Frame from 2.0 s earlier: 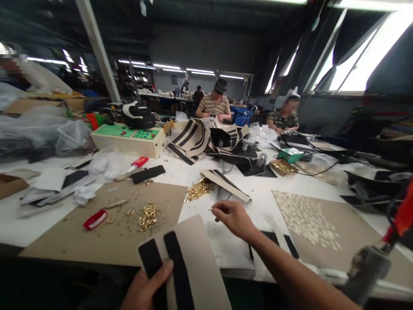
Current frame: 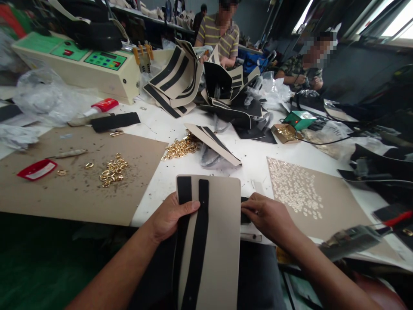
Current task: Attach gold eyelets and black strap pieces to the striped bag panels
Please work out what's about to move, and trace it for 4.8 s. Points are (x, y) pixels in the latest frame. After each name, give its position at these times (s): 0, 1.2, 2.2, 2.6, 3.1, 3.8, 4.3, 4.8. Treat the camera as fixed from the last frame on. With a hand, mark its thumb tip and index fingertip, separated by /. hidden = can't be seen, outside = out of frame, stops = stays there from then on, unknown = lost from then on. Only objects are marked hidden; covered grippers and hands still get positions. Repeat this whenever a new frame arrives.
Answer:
beige and black striped bag panel: (206, 243) outside (249, 256) (248, 248) (246, 246) (245, 235) (245, 242) (242, 253)
left hand: (201, 205)/(206, 196) (256, 279)/(250, 259) (243, 207)/(242, 207) (240, 205)/(242, 204) (238, 204)/(240, 177) (241, 205)/(245, 200) (242, 208)/(245, 201) (242, 211)/(246, 203)
right hand: (244, 209)/(238, 209) (278, 294)/(255, 267) (252, 206)/(252, 210) (250, 205)/(251, 211) (248, 205)/(250, 204) (286, 201)/(282, 198) (284, 202)/(281, 204) (284, 202)/(285, 208)

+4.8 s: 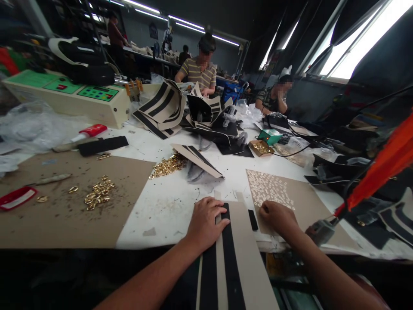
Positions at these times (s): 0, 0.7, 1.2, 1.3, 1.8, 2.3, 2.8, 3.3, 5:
beige and black striped bag panel: (227, 261) (229, 262) (230, 266) (227, 268) (234, 268) (230, 258) (229, 257) (229, 253) (157, 290)
grey electric screwdriver: (321, 232) (321, 232) (321, 232) (321, 232) (319, 228) (264, 187) (260, 188) (257, 190) hidden
left hand: (226, 221)/(228, 213) (229, 222)/(229, 212) (231, 223)/(228, 212) (230, 221)/(229, 211) (231, 224)/(229, 213) (234, 225)/(229, 213) (233, 224)/(230, 213) (232, 218)/(229, 214) outside/(155, 272)
right hand: (263, 209)/(265, 215) (228, 214)/(229, 220) (254, 221)/(254, 221) (287, 236)/(289, 238) (294, 223)/(295, 229) (237, 192)/(242, 195) unknown

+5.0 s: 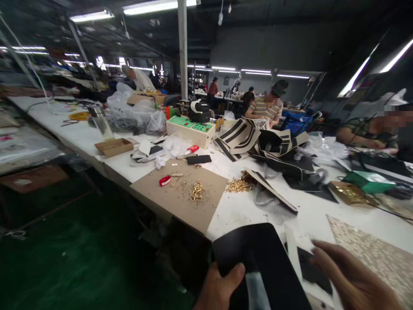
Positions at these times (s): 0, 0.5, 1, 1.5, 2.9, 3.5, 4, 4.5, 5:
beige and black striped bag panel: (258, 269) (243, 258) (231, 250) (264, 232) (265, 234) (263, 231) (269, 236) (312, 309) outside
gold eyelet: hidden hidden (269, 219) (301, 248) hidden (300, 251) stops
right hand: (311, 248)/(311, 243) (200, 199)/(198, 195) (269, 217)/(269, 221) (305, 251)/(308, 255) (308, 252)/(301, 248) (309, 253)/(301, 249) (312, 254)/(304, 249) outside/(305, 290) outside

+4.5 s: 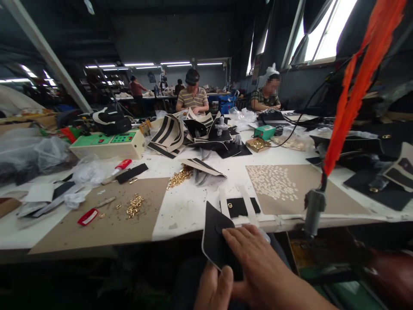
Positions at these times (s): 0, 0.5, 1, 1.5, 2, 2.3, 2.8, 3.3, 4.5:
beige and black striped bag panel: (221, 245) (235, 256) (243, 240) (235, 231) (236, 231) (236, 234) (239, 239) (235, 239) (236, 229)
small metal backing washer: hidden hidden (249, 252) (241, 252) (242, 249) (241, 255) (244, 262) hidden (239, 251)
left hand: (228, 264)/(222, 241) (229, 245)/(225, 238) (230, 207)/(228, 208) (229, 206)/(231, 205) (231, 202)/(231, 202) (232, 205)/(232, 202) (235, 207)/(235, 205) (231, 217)/(233, 217) (226, 200)/(227, 195)
right hand: (223, 289)/(218, 235) (243, 246)/(235, 249) (238, 203)/(238, 205) (237, 206)/(235, 207) (236, 202)/(237, 205) (236, 206)/(236, 204) (239, 208)/(238, 207) (238, 221)/(235, 217) (235, 202)/(237, 202)

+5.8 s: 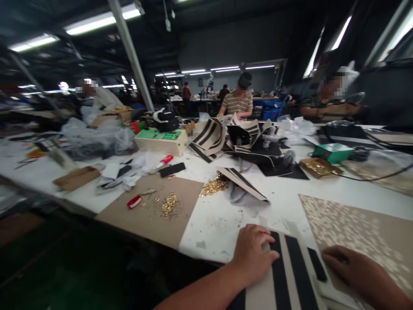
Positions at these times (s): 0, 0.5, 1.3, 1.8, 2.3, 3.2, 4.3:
beige and black striped bag panel: (284, 276) (284, 252) (284, 300) (282, 299) (287, 306) (283, 306) (281, 291)
grey electric screwdriver: outside outside outside outside outside (329, 215) (303, 212)
left hand: (278, 257)/(277, 244) (285, 265)/(279, 247) (278, 252)/(277, 241) (277, 251)/(275, 237) (276, 245)/(279, 238) (280, 252)/(280, 241) (280, 246)/(280, 240)

